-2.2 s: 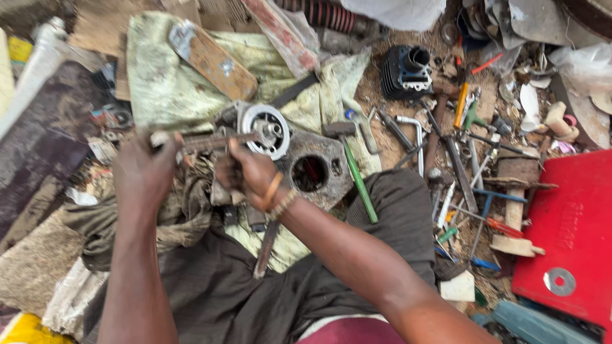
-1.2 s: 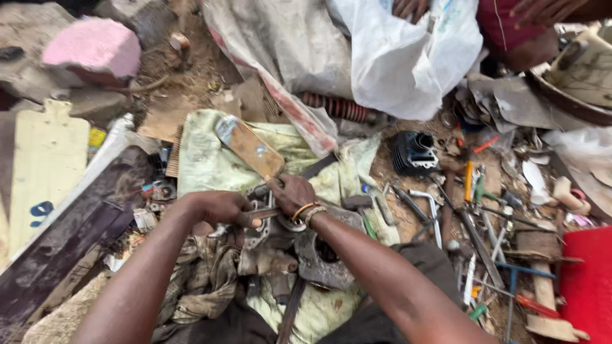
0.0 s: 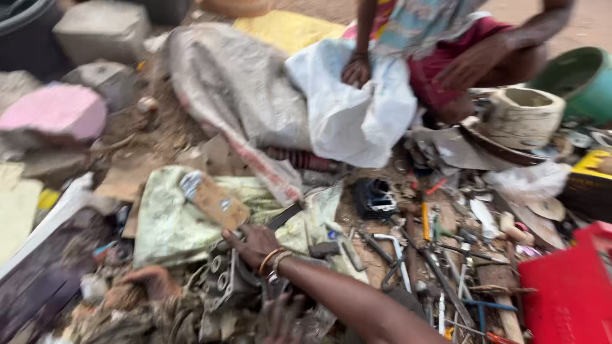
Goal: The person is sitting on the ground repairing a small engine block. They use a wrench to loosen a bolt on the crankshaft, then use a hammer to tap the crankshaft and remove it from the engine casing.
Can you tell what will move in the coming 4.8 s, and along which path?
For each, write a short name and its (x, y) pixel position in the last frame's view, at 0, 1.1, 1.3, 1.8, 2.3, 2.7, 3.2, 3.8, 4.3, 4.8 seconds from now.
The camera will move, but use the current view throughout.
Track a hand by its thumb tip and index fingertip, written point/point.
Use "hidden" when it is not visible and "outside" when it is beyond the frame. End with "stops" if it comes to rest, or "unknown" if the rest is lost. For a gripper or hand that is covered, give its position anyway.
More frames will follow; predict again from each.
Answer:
metal open-end wrench: (273, 291) (255, 305) (267, 337) (211, 296) (210, 262) (209, 260) (206, 258) (203, 271) (208, 259) (231, 294)
grey engine casing with round flange and shaft: (251, 272) (236, 288) (243, 300) (241, 284) (237, 282) (234, 284) (233, 281) (235, 286) (241, 279) (241, 281)
left hand: (271, 309)/(262, 289) (278, 309)/(259, 303) outside (199, 312)/(194, 303) (188, 263)/(184, 265) (187, 260)/(179, 264) (194, 261)/(176, 269) (190, 275)/(171, 285) (192, 260)/(178, 270) (229, 323)/(217, 306)
right hand: (228, 236)/(243, 235) (239, 267)/(245, 256) (258, 297)/(261, 289) (222, 301)/(226, 274) (221, 301)/(232, 265) (223, 317)/(235, 270) (219, 325)/(233, 271) (228, 301)/(235, 262) (243, 304)/(252, 271) (224, 226)/(232, 222)

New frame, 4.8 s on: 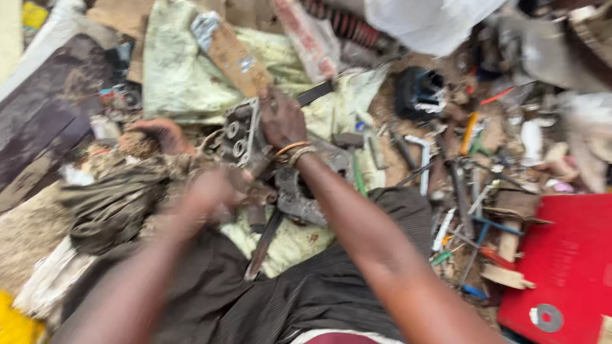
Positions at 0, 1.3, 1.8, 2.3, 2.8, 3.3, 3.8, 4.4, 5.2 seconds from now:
metal open-end wrench: (256, 168) (237, 129) (244, 144) (259, 174) (262, 180) (280, 183) (304, 177) (308, 209) (247, 131)
grey engine casing with round flange and shaft: (270, 158) (275, 167) (269, 170) (274, 167) (271, 170) (265, 166) (265, 165) (284, 182) (276, 159)
left hand: (252, 196)/(240, 175) (225, 125)/(194, 121) (234, 140)/(209, 144) (252, 182)/(232, 197) (268, 181)/(267, 194) (290, 204)/(294, 208) (317, 181)/(319, 185) (319, 221)/(315, 220) (232, 131)/(215, 131)
right hand: (261, 89)/(270, 86) (287, 108)/(286, 99) (269, 107)/(268, 115) (300, 148)/(301, 138) (262, 100)/(264, 97) (249, 117)/(256, 101) (251, 125)/(256, 94) outside (268, 146)/(304, 141)

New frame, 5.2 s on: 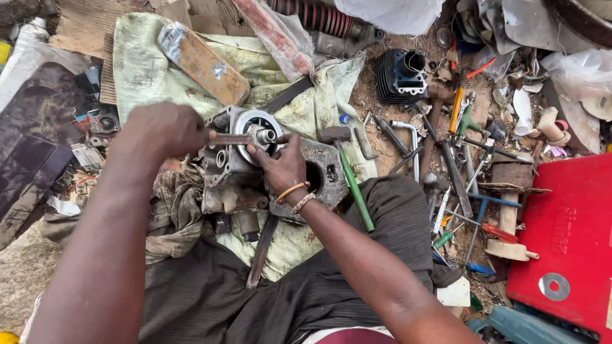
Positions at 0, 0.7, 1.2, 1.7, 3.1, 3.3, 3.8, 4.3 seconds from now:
metal open-end wrench: (224, 139) (215, 137) (244, 177) (294, 185) (218, 136) (240, 173) (217, 139) (222, 137)
left hand: (209, 141)/(192, 142) (199, 140)/(192, 150) (235, 198)/(227, 204) (313, 205)/(309, 204) (201, 137)/(179, 149) (238, 187)/(225, 204) (203, 146)/(175, 153) (207, 139)/(174, 146)
right hand: (248, 151)/(284, 141) (253, 103)/(267, 105) (235, 98)/(242, 81) (224, 126)/(227, 106) (254, 92)/(246, 107) (249, 92)/(250, 103) (255, 135)/(265, 111) (256, 148)/(277, 113)

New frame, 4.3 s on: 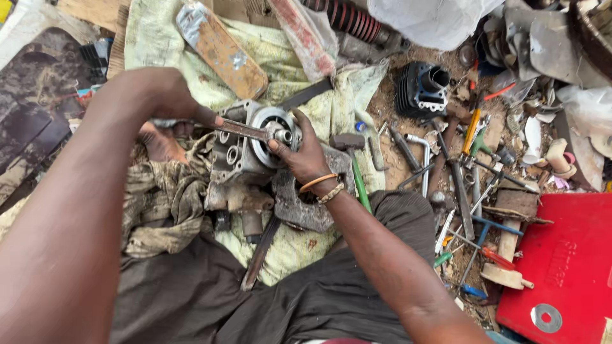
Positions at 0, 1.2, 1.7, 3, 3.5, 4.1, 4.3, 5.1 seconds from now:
metal open-end wrench: (237, 128) (235, 103) (249, 96) (237, 106) (235, 114) (230, 132) (229, 138) (230, 96)
grey engine casing with round flange and shaft: (270, 162) (267, 165) (268, 167) (268, 165) (266, 164) (277, 183) (263, 164) (262, 161)
left hand: (221, 128)/(184, 131) (222, 92)/(197, 75) (247, 76)/(222, 51) (225, 98)/(185, 73) (230, 101)/(183, 66) (247, 74)/(235, 75) (229, 129)/(182, 133) (226, 92)/(193, 75)
right hand: (269, 143)/(295, 107) (264, 160)/(276, 126) (268, 168)/(281, 126) (281, 147)/(275, 117) (256, 84)/(265, 56) (246, 85)/(263, 110) (263, 81)/(257, 108) (275, 80)/(265, 73)

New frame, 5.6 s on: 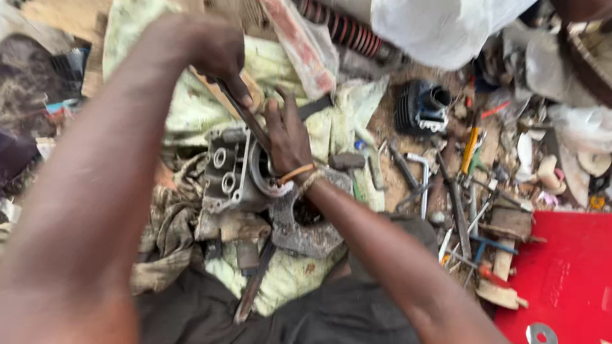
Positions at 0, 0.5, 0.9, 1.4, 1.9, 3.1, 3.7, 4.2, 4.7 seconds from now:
metal open-end wrench: (245, 113) (226, 120) (224, 138) (224, 143) (228, 164) (235, 142) (230, 156) (229, 185) (228, 206)
grey engine casing with round flange and shaft: (266, 191) (261, 190) (259, 195) (258, 191) (264, 205) (266, 184) (264, 185) (266, 184) (268, 198)
left hand: (252, 108)/(219, 84) (222, 114)/(180, 94) (224, 126)/(187, 98) (222, 132)/(173, 103) (225, 147)/(179, 136) (213, 152)/(144, 125) (222, 168)/(153, 160) (219, 192)/(168, 210) (221, 225)/(197, 244)
right hand: (273, 109)/(278, 93) (274, 100)/(256, 110) (269, 102)/(258, 104) (259, 107)/(253, 120) (265, 110)/(255, 114) (269, 182)/(286, 146) (261, 184)/(290, 141) (267, 181)/(287, 130) (307, 222)/(313, 194)

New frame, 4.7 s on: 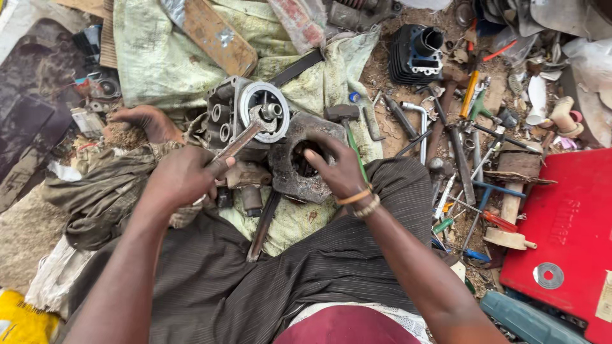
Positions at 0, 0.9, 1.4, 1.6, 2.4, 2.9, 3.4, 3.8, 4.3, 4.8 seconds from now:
metal open-end wrench: (236, 146) (275, 162) (312, 151) (319, 144) (308, 134) (308, 141) (317, 153) (276, 198) (236, 172) (218, 123)
left hand: (231, 161)/(214, 180) (315, 222)/(312, 194) (379, 174)/(367, 146) (381, 158)/(370, 133) (303, 241)/(302, 233) (295, 258)/(294, 251) (274, 260)/(273, 252) (280, 258)/(265, 246) (210, 203)/(212, 199) (180, 117)/(172, 117)
right hand: (306, 157)/(312, 136) (314, 85)/(294, 68) (485, 149)/(451, 115) (413, 135)/(403, 113) (303, 153)/(310, 145) (306, 168)/(316, 163) (319, 163)/(335, 164) (272, 209)/(269, 215) (240, 175)/(230, 181) (231, 133)/(220, 146)

